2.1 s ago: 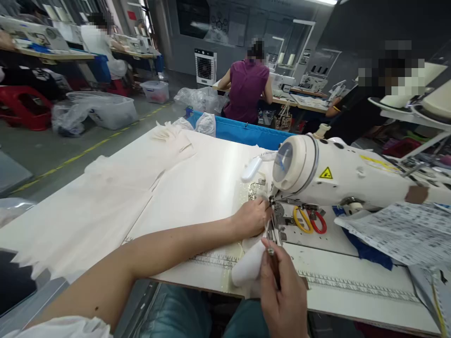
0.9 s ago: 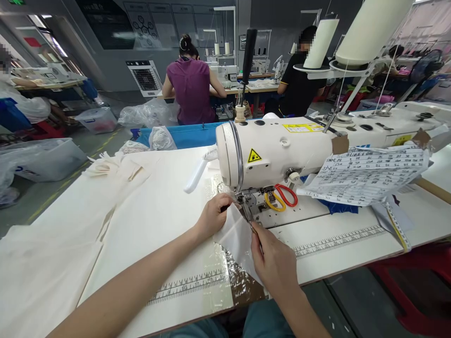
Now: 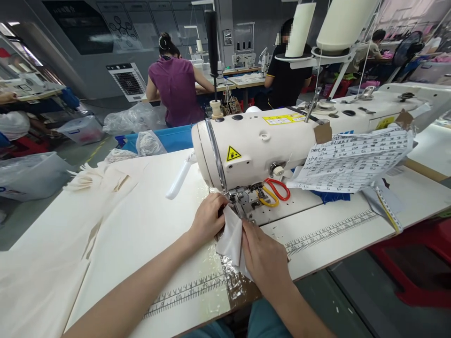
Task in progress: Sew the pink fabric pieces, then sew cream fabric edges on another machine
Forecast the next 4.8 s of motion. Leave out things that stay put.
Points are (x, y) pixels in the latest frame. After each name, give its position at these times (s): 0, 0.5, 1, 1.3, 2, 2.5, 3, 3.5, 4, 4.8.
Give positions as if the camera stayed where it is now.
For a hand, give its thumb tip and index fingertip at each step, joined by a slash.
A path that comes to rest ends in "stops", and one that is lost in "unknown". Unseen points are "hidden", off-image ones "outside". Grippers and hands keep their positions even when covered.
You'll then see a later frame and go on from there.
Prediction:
small pale fabric piece: (232, 238) (230, 235) (236, 263) (244, 269) (244, 267) (246, 264) (242, 254) (236, 242) (237, 247) (225, 212)
wooden-handled awl: (246, 223) (245, 220) (256, 262) (269, 275) (260, 267) (256, 257) (252, 253) (245, 239) (251, 251) (285, 255)
left hand: (228, 205)/(229, 207) (226, 204)/(228, 210) (221, 216)/(237, 215) (232, 223)/(239, 215) (232, 230)/(236, 211) (236, 236)/(240, 215) (236, 235)/(241, 218) (229, 223)/(235, 209) (238, 232)/(239, 216) (238, 239)/(240, 220)
right hand: (249, 233)/(242, 221) (248, 230)/(242, 219) (259, 267)/(252, 252) (275, 290)/(265, 271) (271, 276)/(258, 258) (266, 264)/(255, 251) (260, 259)/(249, 247) (253, 245)/(243, 236) (252, 259)/(247, 249) (275, 257)/(275, 249)

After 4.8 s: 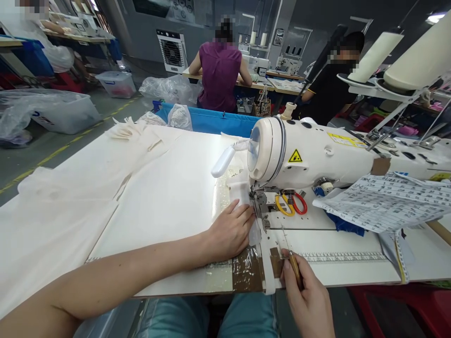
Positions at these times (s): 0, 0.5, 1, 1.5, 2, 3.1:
small pale fabric piece: (244, 205) (240, 192) (239, 187) (239, 183) (239, 184) (232, 165)
wooden-handled awl: (292, 262) (293, 261) (301, 262) (260, 248) (255, 242) (265, 238)
left hand: (251, 233)/(255, 216) (252, 235)/(256, 217) (253, 231)/(254, 214) (249, 219)/(249, 210) (249, 218)/(248, 211) (243, 206)/(244, 197)
right hand: (284, 261)/(280, 254) (284, 260)/(281, 254) (288, 262)/(288, 250) (255, 242)/(250, 235) (252, 234)/(248, 226) (268, 241)/(265, 233)

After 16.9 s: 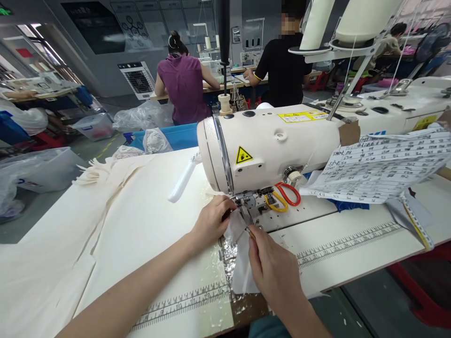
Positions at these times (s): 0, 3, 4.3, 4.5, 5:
small pale fabric piece: (240, 252) (255, 293) (246, 273) (241, 268) (216, 285)
wooden-handled awl: (252, 235) (283, 288) (263, 249) (260, 253) (227, 284)
left hand: (234, 209)/(235, 212) (230, 218)/(241, 215) (230, 222)/(239, 213) (230, 221)/(238, 211) (236, 210)/(236, 215)
right hand: (255, 239)/(248, 227) (269, 286)/(266, 274) (255, 249)/(251, 242) (253, 254)/(246, 246) (232, 288)/(215, 270)

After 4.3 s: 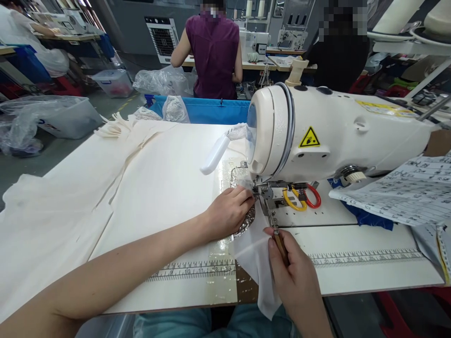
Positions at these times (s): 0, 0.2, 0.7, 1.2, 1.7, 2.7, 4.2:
small pale fabric piece: (256, 258) (252, 252) (229, 262) (250, 232) (249, 231) stops
wooden-handled awl: (278, 241) (276, 244) (250, 266) (271, 227) (269, 222) stops
left hand: (247, 207)/(256, 201) (246, 207)/(255, 199) (254, 197)/(251, 201) (253, 193)/(253, 199) stops
right hand: (271, 240)/(264, 231) (269, 243)/(261, 234) (254, 271)/(240, 250) (278, 234)/(270, 221) (274, 228)/(267, 217) stops

